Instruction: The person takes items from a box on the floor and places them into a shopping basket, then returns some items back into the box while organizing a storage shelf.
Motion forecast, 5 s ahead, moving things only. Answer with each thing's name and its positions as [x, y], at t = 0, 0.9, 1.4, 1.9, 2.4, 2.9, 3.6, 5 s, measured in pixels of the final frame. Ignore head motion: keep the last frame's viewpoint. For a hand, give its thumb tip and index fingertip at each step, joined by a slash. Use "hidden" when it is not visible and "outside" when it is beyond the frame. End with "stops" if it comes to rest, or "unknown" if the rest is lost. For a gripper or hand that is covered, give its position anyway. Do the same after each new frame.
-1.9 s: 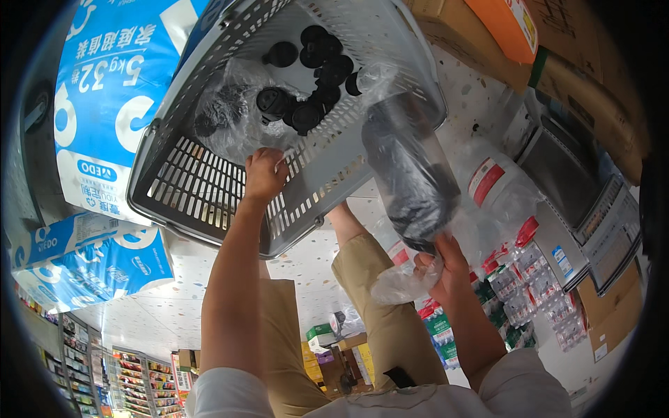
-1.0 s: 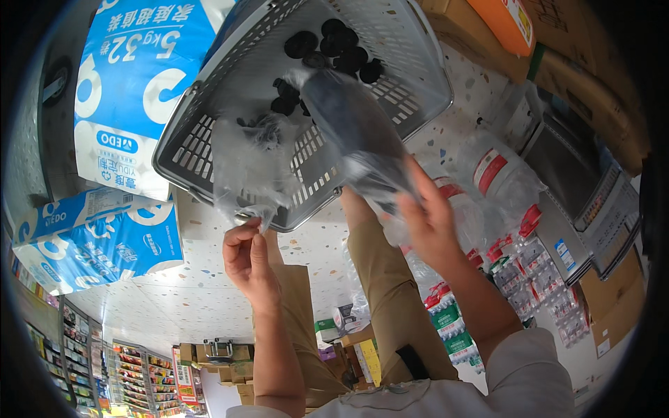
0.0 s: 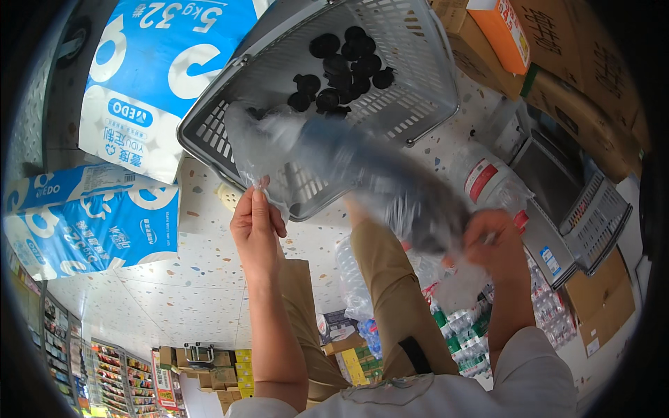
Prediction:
clear plastic carrier bag: [256, 146] [260, 141] [284, 132] [263, 140] [255, 126] [265, 124] [291, 96] [279, 135]
plastic sleeve of stacked black lids: [382, 183] [340, 221] [329, 133] [289, 88] [289, 88] [289, 88] hidden hidden
loose black cup lids: [347, 68] [347, 68] [347, 68] [347, 68] [352, 72] [359, 70] [359, 70] [314, 147]
left hand: [259, 193]/[271, 185] [243, 196]/[247, 169] [281, 203]/[270, 170] [225, 231]/[206, 206] [181, 241]/[146, 204] [222, 202]/[186, 158] [172, 212]/[175, 158] [202, 195]/[176, 153]
right hand: [458, 249]/[462, 243] [419, 268]/[421, 270] [306, 168]/[303, 160] [289, 167]/[277, 157] [320, 96]/[321, 54] [324, 116]/[324, 109] [265, 152]/[247, 131] [291, 161]/[288, 159]

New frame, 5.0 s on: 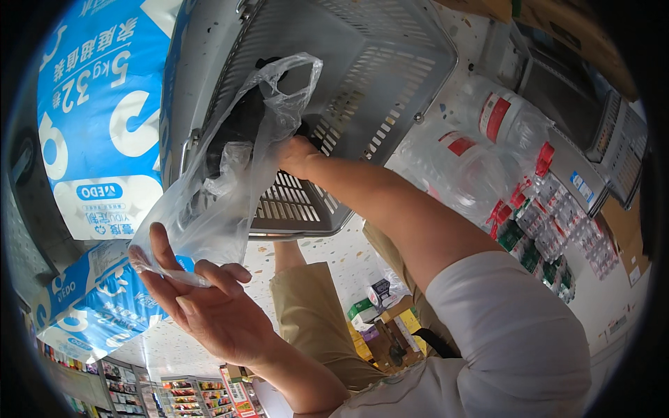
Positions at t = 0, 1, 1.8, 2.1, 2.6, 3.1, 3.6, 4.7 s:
clear plastic carrier bag: [228, 178] [212, 210] [229, 174] [231, 174] [238, 129] [223, 203] [229, 197] [278, 195]
loose black cup lids: [301, 136] [243, 144] [238, 120] [238, 120] [246, 107] [233, 157] [232, 152] [241, 166]
left hand: [172, 299]/[135, 252] [174, 355]/[121, 305] [170, 296]/[135, 259] [186, 269]/[150, 242] [199, 276]/[161, 238] [180, 363]/[119, 314] [182, 334]/[133, 288] [380, 301]/[315, 274]
right hand: [282, 161]/[279, 160] [320, 90]/[313, 88] [254, 171]/[259, 159] [270, 181]/[267, 174] [234, 187]/[225, 168] [294, 165]/[283, 136] [291, 174]/[282, 165] [361, 144]/[357, 120]

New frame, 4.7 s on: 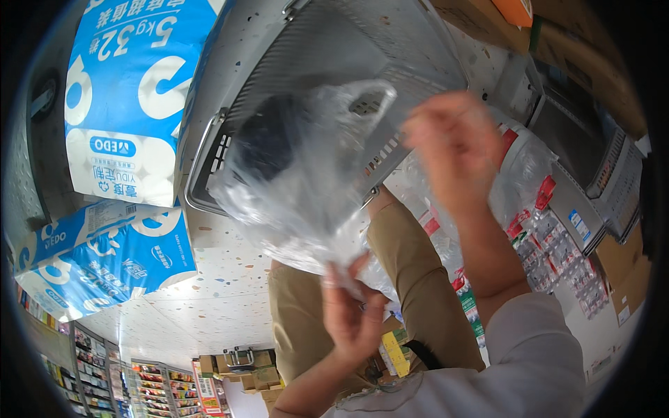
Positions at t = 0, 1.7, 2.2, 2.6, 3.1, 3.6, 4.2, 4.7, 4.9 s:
clear plastic carrier bag: [298, 172] [305, 183] [376, 371] hidden hidden hidden hidden hidden hidden
loose black cup lids: [267, 141] [301, 150] [387, 351] hidden hidden hidden hidden hidden hidden
left hand: [378, 295]/[319, 256] [311, 270]/[318, 256] outside unknown
right hand: [390, 132]/[391, 110] [349, 148]/[351, 138] [394, 372]/[399, 378] unknown

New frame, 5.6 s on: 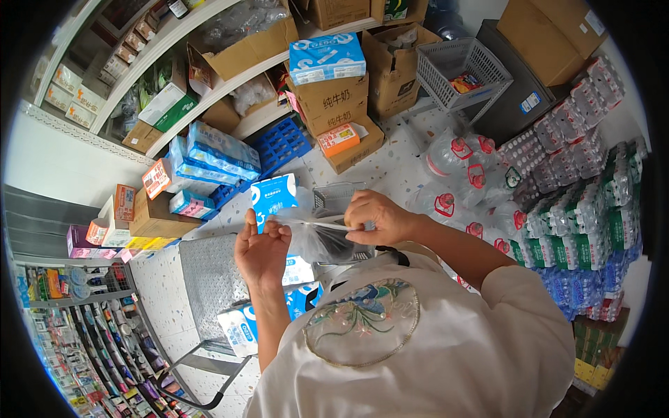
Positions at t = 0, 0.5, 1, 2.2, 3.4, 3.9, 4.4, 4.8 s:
clear plastic carrier bag: [324, 238] [324, 186] [415, 66] [400, 58] stops
green carton with yellow handle: [396, 8] [396, 8] [396, 8] [396, 8] [396, 8] [396, 8] outside outside
cardboard box of paper cups: [395, 68] [395, 68] [395, 68] [395, 62] [393, 64] [401, 72] [400, 47] [400, 38]
left hand: [245, 229]/[252, 211] [412, 196]/[414, 185] [380, 75]/[380, 70] [386, 48]/[370, 43] [380, 58]/[371, 56] [380, 67]/[364, 58] [386, 43]/[376, 34] [408, 53]/[407, 47]
right hand: [351, 239]/[365, 232] [355, 194]/[350, 191] [436, 67]/[435, 70] [407, 62]/[400, 50] [419, 43]/[418, 43] [407, 53]/[408, 45] outside outside

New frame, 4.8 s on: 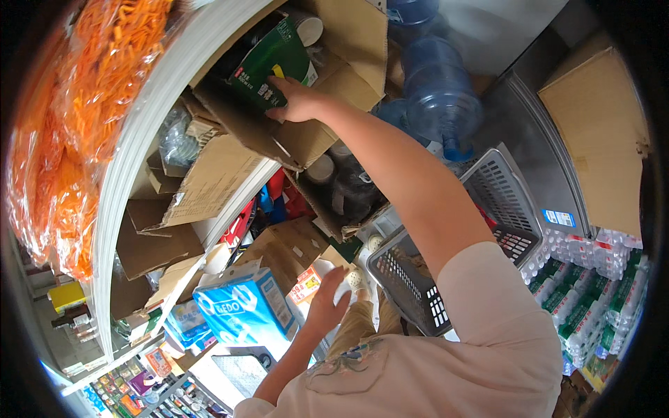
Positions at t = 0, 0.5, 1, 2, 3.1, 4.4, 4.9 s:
green carton with yellow handle: [272, 68] [247, 81] hidden hidden hidden hidden hidden
large open cardboard box with white label: [298, 84] [287, 91] [297, 81] [288, 76] [270, 70] hidden hidden
left hand: [349, 293]/[346, 273] [299, 351]/[297, 339] [296, 358]/[294, 347] [302, 159]/[297, 160] [258, 105]/[268, 97] [339, 400]/[342, 395] [367, 405]/[370, 401]
right hand: [271, 117]/[273, 79] [288, 155]/[281, 127] [285, 78]/[296, 69] [290, 68]/[296, 25] [310, 68]/[309, 46] [350, 366]/[349, 357] [364, 356]/[363, 350]

